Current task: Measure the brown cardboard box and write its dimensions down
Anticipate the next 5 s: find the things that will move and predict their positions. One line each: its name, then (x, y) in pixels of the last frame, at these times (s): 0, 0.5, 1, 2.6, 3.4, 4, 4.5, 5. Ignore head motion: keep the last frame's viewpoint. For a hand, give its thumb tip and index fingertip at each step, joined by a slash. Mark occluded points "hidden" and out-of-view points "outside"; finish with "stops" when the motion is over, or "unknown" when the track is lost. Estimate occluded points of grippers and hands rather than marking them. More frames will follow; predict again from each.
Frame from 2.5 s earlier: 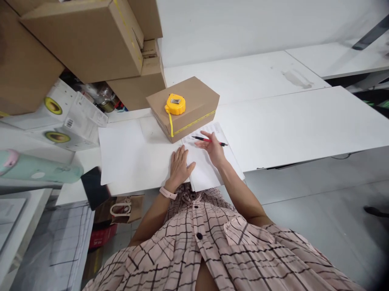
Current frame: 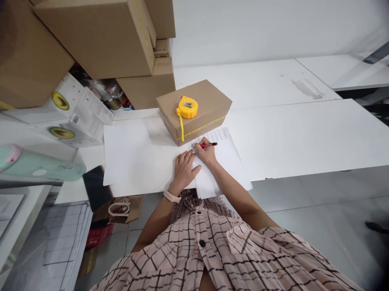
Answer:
brown cardboard box with yellow tape: (196, 112) (196, 112) (196, 112) hidden (204, 107) stops
red and black pen: (207, 145) (207, 145) (207, 145) (235, 154) (258, 158) (254, 158) stops
white paper sheet with a table of writing: hidden hidden hidden hidden (195, 160) (199, 159) (190, 168) (136, 171)
right hand: (197, 145)/(201, 147) (197, 145)/(201, 147) (197, 145)/(201, 147) (229, 149)/(228, 145) (245, 152)/(247, 152) (244, 152)/(244, 153) stops

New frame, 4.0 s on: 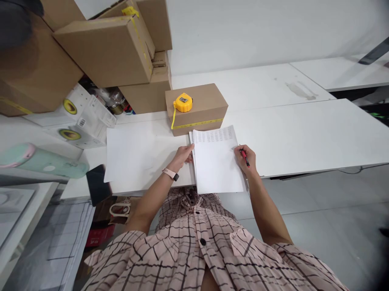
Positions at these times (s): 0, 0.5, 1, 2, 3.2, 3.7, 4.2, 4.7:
brown cardboard box with yellow tape: (196, 109) (196, 109) (196, 109) (196, 109) (196, 109) (197, 110) (202, 118) (204, 120)
yellow tape measure: (184, 103) (184, 103) (184, 103) (184, 103) (184, 103) (184, 103) (184, 103) (190, 111)
red and black pen: (244, 156) (245, 156) (244, 158) (274, 158) (216, 148) stops
white paper sheets with rows of writing along the top: (218, 160) (219, 162) (215, 163) (223, 133) (211, 164) (216, 173) stops
white paper sheet with a table of writing: (193, 158) (184, 166) (133, 168) stops
left hand: (197, 148)/(195, 151) (178, 155)/(175, 158) (159, 154)/(154, 148) (198, 143)/(196, 132) (195, 153)/(186, 141) unknown
right hand: (236, 151)/(236, 152) (235, 152)/(235, 153) (235, 152)/(235, 154) (247, 142)/(259, 143) (224, 140)/(223, 133) (224, 94)/(220, 97) (230, 110)/(228, 107) (186, 115)/(188, 101)

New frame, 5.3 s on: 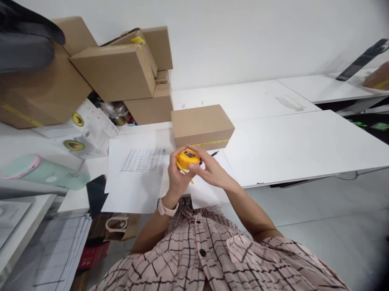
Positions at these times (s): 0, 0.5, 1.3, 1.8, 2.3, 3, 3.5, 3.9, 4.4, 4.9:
brown cardboard box with yellow tape: (202, 127) (202, 127) (202, 127) (202, 127) (202, 127) (202, 127) (202, 127) (201, 119) (197, 116) (196, 117)
yellow tape measure: (188, 158) (188, 155) (153, 123) (158, 123) (207, 164) (207, 151) (169, 153) (170, 132) (207, 160) (208, 161)
left hand: (196, 162)/(182, 147) (178, 149)/(187, 148) (146, 116)/(151, 119) (152, 115)/(155, 119) (211, 161)/(212, 158) (213, 144)/(212, 148) (173, 149)/(169, 145) (177, 129)/(172, 124) (212, 160)/(208, 153) (214, 162)/(209, 155)
right hand: (188, 164)/(184, 147) (200, 157)/(202, 164) (222, 113)/(224, 119) (220, 114)/(226, 118) unknown

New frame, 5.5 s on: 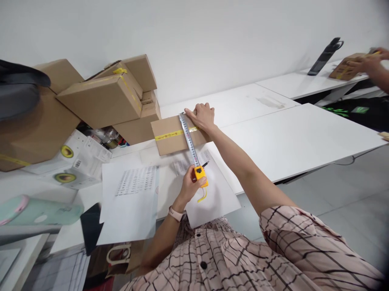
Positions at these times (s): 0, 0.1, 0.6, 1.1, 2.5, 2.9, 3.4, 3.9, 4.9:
brown cardboard box with yellow tape: (181, 135) (181, 136) (183, 144) stops
yellow tape measure: (201, 176) (195, 181) (192, 200) (199, 207) (160, 185) stops
red and black pen: (205, 164) (205, 164) (205, 164) (205, 164) (207, 168) (193, 167) stops
left hand: (206, 178)/(200, 170) (202, 186)/(195, 173) (201, 208)/(193, 190) (207, 219)/(192, 186) (189, 191)/(188, 181) (190, 191)/(189, 181) stops
right hand: (186, 109)/(194, 113) (187, 111)/(195, 114) (199, 143)/(201, 138) (213, 161)/(209, 164) (202, 173)/(202, 172) (185, 169)/(187, 168) (184, 170)/(188, 171) stops

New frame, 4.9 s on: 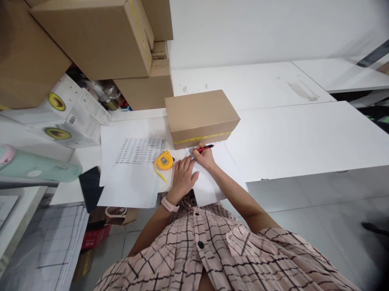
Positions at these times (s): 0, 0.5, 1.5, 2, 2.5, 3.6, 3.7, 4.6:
yellow tape measure: (164, 160) (164, 160) (164, 160) (164, 160) (164, 160) (181, 168) (195, 173) (147, 114)
red and black pen: (203, 149) (203, 148) (205, 148) (204, 148) (205, 148) (235, 165) stops
left hand: (197, 172)/(196, 160) (197, 172)/(195, 160) (197, 172)/(195, 160) (197, 171)/(195, 160) (197, 172)/(195, 160) (187, 170)/(177, 154) (197, 177)/(189, 158) (152, 111)/(146, 105)
right hand: (194, 150)/(198, 152) (195, 149)/(198, 151) (197, 149)/(199, 150) (196, 149)/(199, 150) (196, 149)/(199, 151) (215, 161)/(208, 159) (209, 163)/(201, 164) (223, 97)/(227, 103)

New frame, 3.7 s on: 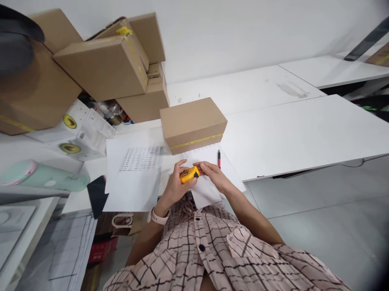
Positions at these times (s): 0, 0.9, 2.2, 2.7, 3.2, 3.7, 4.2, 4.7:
brown cardboard box with yellow tape: (193, 125) (193, 125) (193, 125) (193, 125) (193, 125) (195, 115) (190, 113) (190, 114)
yellow tape measure: (190, 175) (145, 125) (209, 159) (211, 153) (172, 158) (159, 124) (204, 152) (210, 159)
left hand: (192, 178)/(184, 161) (148, 122)/(144, 118) (211, 146)/(211, 151) (212, 137)/(213, 145) (177, 155)/(169, 150) (156, 110)/(158, 117) (211, 143)/(208, 145) (217, 151)/(211, 151)
right hand: (201, 163)/(195, 166) (212, 105)/(216, 109) (185, 100)/(188, 104) (187, 101)/(190, 104) (224, 98)/(220, 108) (209, 85)/(213, 92) (206, 88)/(198, 80) (201, 90)/(191, 89)

